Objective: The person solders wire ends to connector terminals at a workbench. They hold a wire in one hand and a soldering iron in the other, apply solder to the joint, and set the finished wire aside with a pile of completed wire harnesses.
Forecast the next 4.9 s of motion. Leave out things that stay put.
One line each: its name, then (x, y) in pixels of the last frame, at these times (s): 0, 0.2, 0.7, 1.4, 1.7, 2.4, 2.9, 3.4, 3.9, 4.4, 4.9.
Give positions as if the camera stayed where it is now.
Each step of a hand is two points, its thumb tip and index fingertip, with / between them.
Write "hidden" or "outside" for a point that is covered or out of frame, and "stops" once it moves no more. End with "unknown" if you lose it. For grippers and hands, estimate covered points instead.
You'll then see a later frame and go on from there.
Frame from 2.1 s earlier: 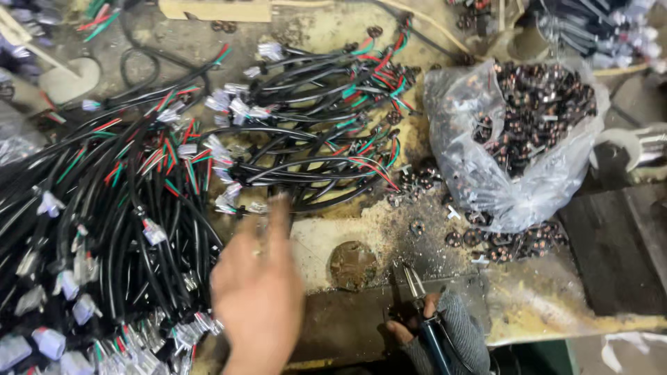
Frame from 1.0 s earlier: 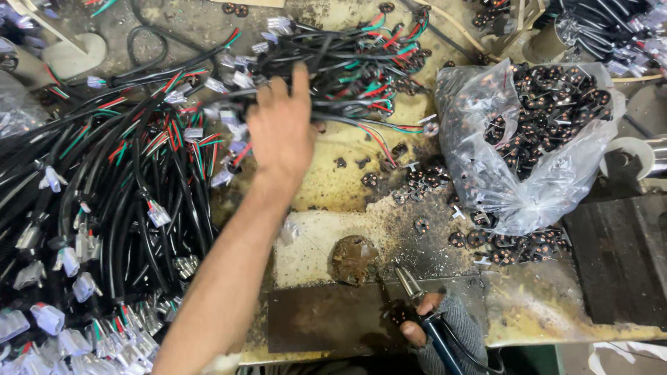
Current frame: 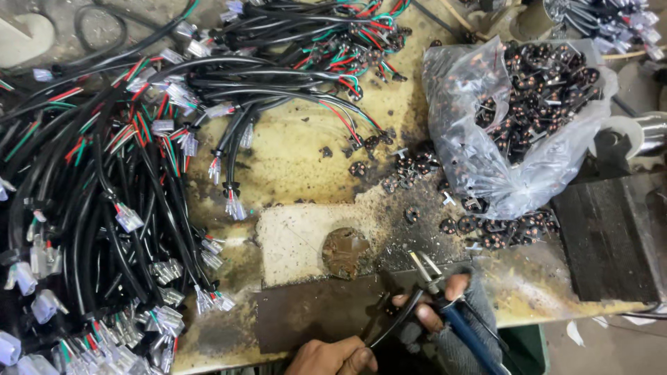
blue-handled soldering iron: (446, 307) (445, 310) (456, 308) (440, 313) (440, 329) (427, 313) (457, 338) (441, 372) (447, 364) (463, 365) (466, 364)
black cable with red and green wires: (394, 325) (383, 336) (404, 341) (360, 342) (340, 343) (318, 290) (347, 332) (353, 336) (354, 331) stops
small round black terminal disc: (390, 305) (390, 305) (390, 305) (390, 305) (390, 305) (396, 295) (381, 303) (381, 316) (382, 310) stops
left hand: (367, 352)/(365, 367) (352, 353)/(356, 373) (382, 373)/outside (384, 332)/(381, 319) (370, 314)/(372, 335) (337, 263)/(327, 272) (377, 314)/(370, 311) (378, 320)/(369, 322) (382, 315)/(365, 319) (386, 319)/(367, 321) (387, 318)/(369, 318)
right hand: (416, 316)/(444, 301) (411, 315)/(440, 299) (421, 316)/(453, 299) (405, 315)/(439, 297) (400, 331)/(423, 319) (422, 298)/(425, 296) (439, 326)/(452, 312) outside/(437, 355) (435, 360)/(445, 340) (449, 356)/(453, 339) (452, 359)/(461, 347)

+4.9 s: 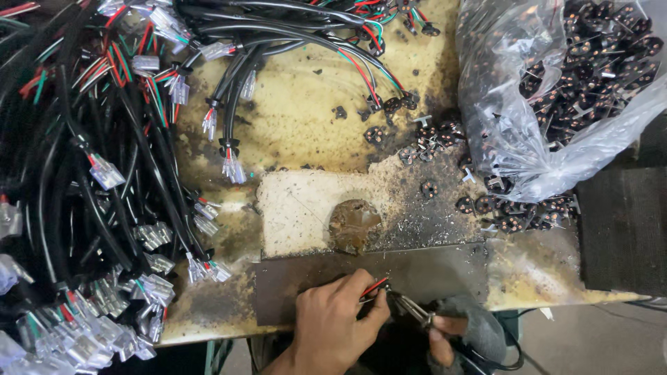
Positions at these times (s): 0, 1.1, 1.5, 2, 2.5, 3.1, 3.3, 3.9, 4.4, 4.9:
blue-handled soldering iron: (448, 335) (421, 333) (425, 303) (440, 301) (439, 299) (461, 303) (467, 297) (426, 308) (435, 309) (444, 346)
black cable with red and green wires: (356, 304) (360, 306) (365, 314) (354, 318) (357, 318) (344, 282) (354, 286) (377, 319) (367, 309) (364, 309)
small round black terminal disc: (385, 285) (388, 285) (392, 285) (396, 284) (399, 283) (385, 272) (404, 288) (397, 296) (401, 294) (391, 291)
left hand: (384, 294)/(368, 294) (385, 297)/(370, 295) (386, 309)/(373, 298) (386, 309)/(379, 299) (391, 302)/(387, 293) (366, 254)/(352, 268) (382, 264)/(371, 270) (397, 314)/(390, 303) (390, 302)/(380, 300) (387, 298)/(373, 302)
right hand: (436, 331)/(445, 321) (410, 336)/(410, 317) (428, 287)/(424, 288) (398, 294)/(431, 283) (399, 291)/(413, 273) (420, 294)/(461, 281) (441, 310)/(465, 286) (430, 286)/(417, 293) (436, 288)/(424, 296) (433, 327)/(440, 322)

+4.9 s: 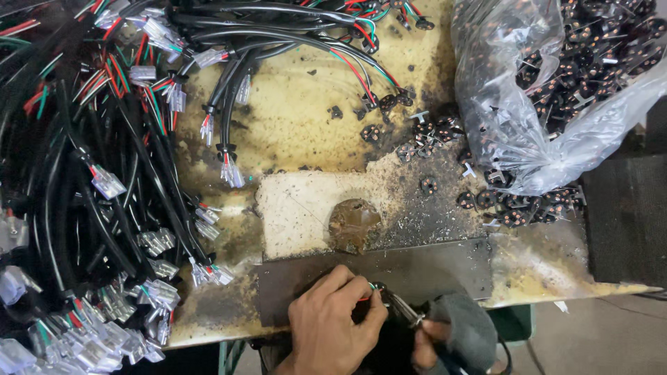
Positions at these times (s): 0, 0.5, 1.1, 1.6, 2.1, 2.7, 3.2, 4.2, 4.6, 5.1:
blue-handled soldering iron: (436, 340) (445, 334) (432, 343) (443, 342) (456, 332) (453, 331) (454, 202) (397, 121) (429, 171) (479, 229)
black cable with red and green wires: (356, 306) (354, 306) (355, 306) (356, 306) (359, 307) (360, 307) (356, 316) (360, 311) (370, 304) (374, 300)
black cable with clear plug and round terminal: (304, 44) (304, 44) (304, 44) (304, 44) (304, 44) (304, 44) (304, 44) (304, 44) (342, 84) (357, 84)
small round black terminal disc: (378, 289) (378, 290) (379, 287) (380, 288) (382, 289) (382, 288) (379, 297) (383, 291) (392, 284) (396, 280)
left hand: (378, 296)/(365, 299) (374, 301)/(359, 303) (376, 297)/(362, 299) (377, 295)/(361, 300) (382, 297)/(366, 301) (382, 295)/(365, 300) (376, 311)/(360, 316) (382, 305)/(363, 308) (384, 303)/(365, 302) (385, 295)/(368, 295)
right hand: (425, 322)/(432, 317) (432, 323)/(443, 309) (409, 341)/(420, 326) (436, 319)/(439, 309) (443, 326)/(449, 318) (444, 324)/(450, 315) (479, 173)/(455, 191) (403, 93)/(396, 89) (423, 132)/(419, 136) (495, 208)/(482, 208)

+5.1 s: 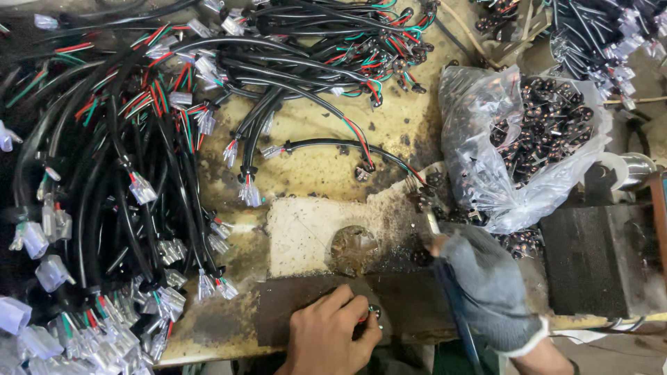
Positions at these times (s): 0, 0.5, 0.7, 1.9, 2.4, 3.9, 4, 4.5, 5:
blue-handled soldering iron: (442, 267) (460, 302) (447, 303) (472, 323) (452, 317) (466, 325) (458, 324) (448, 312) (449, 313)
black cable with red and green wires: (359, 327) (363, 330) (367, 332) (325, 177) stops
black cable with red and green wires: hidden hidden hidden hidden (226, 163) (407, 350) (408, 341) (374, 329) (372, 330)
small round black terminal disc: (375, 311) (379, 313) (382, 317) (371, 111) stops
small round black terminal disc: hidden hidden hidden (425, 291) (418, 306) (418, 306) (418, 306) hidden hidden
left hand: (372, 318)/(358, 317) (393, 322)/(379, 325) (402, 321)/(389, 324) (302, 200)/(279, 177) (227, 204)/(212, 158) (413, 368)/(402, 352) (419, 351)/(409, 339) (401, 314)/(396, 316) (406, 315)/(398, 311)
right hand: (452, 251)/(444, 251) (463, 287)/(454, 286) (458, 286)/(449, 289) (464, 312)/(465, 307) (430, 320)/(453, 301) (436, 326)/(467, 311) (426, 327)/(453, 311) (416, 314)/(445, 299) (413, 320)/(444, 298)

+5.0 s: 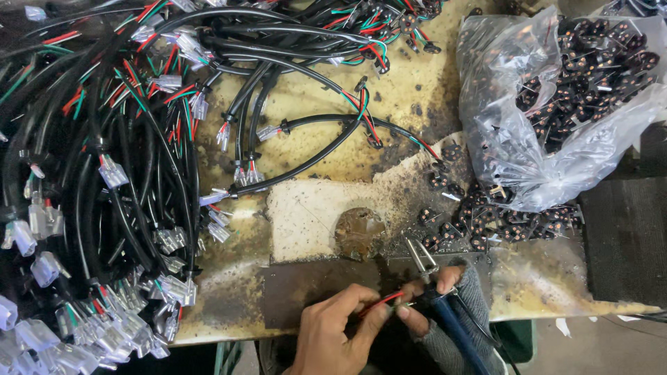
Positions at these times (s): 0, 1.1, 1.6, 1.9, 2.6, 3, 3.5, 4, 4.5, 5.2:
blue-handled soldering iron: (440, 302) (437, 301) (431, 304) (418, 309) (456, 342) (435, 350) (435, 346) (452, 348) (442, 352) (428, 337)
black cable with red and green wires: (352, 321) (327, 264) (336, 310) (348, 312) (359, 315) (355, 315) stops
small round black terminal disc: hidden (399, 279) (394, 287) (385, 295) (385, 297) (377, 296) stops
left hand: (383, 308)/(375, 304) (346, 252)/(340, 244) (363, 297)/(358, 294) (372, 303)/(369, 295) (377, 305)/(371, 302) (373, 306)/(365, 301) stops
right hand: (402, 309)/(435, 287) (405, 302)/(431, 285) (433, 283)/(429, 285) (412, 295)/(418, 283) (419, 323)/(418, 321) (427, 348)/(441, 324) (406, 348)/(412, 331) (436, 322)/(439, 318) (435, 334)/(435, 334) (411, 338)/(415, 320)

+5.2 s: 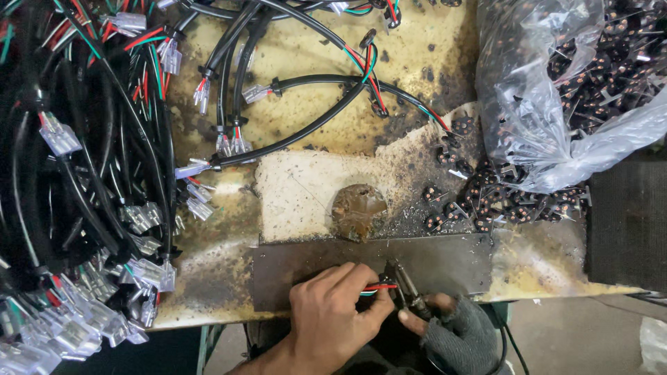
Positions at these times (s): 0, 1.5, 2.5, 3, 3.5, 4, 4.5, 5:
blue-handled soldering iron: (427, 319) (448, 292) (434, 297) (425, 298) (428, 301) (442, 336) (448, 331) (443, 336)
black cable with red and green wires: (360, 297) (354, 311) (362, 305) (348, 311) (367, 304) stops
small round black terminal disc: (386, 279) hidden (399, 290) (382, 281) stops
left hand: (382, 287)/(368, 288) (387, 301)/(385, 290) (387, 286)/(376, 294) (391, 307)/(384, 309) (387, 294)/(373, 292) (386, 289)/(371, 296) stops
right hand: (410, 319)/(415, 302) (401, 284)/(449, 271) (435, 273)/(416, 271) (428, 273)/(419, 279) (413, 302)/(432, 276) (429, 315)/(442, 301) (433, 311)/(448, 296) (418, 340)/(432, 322)

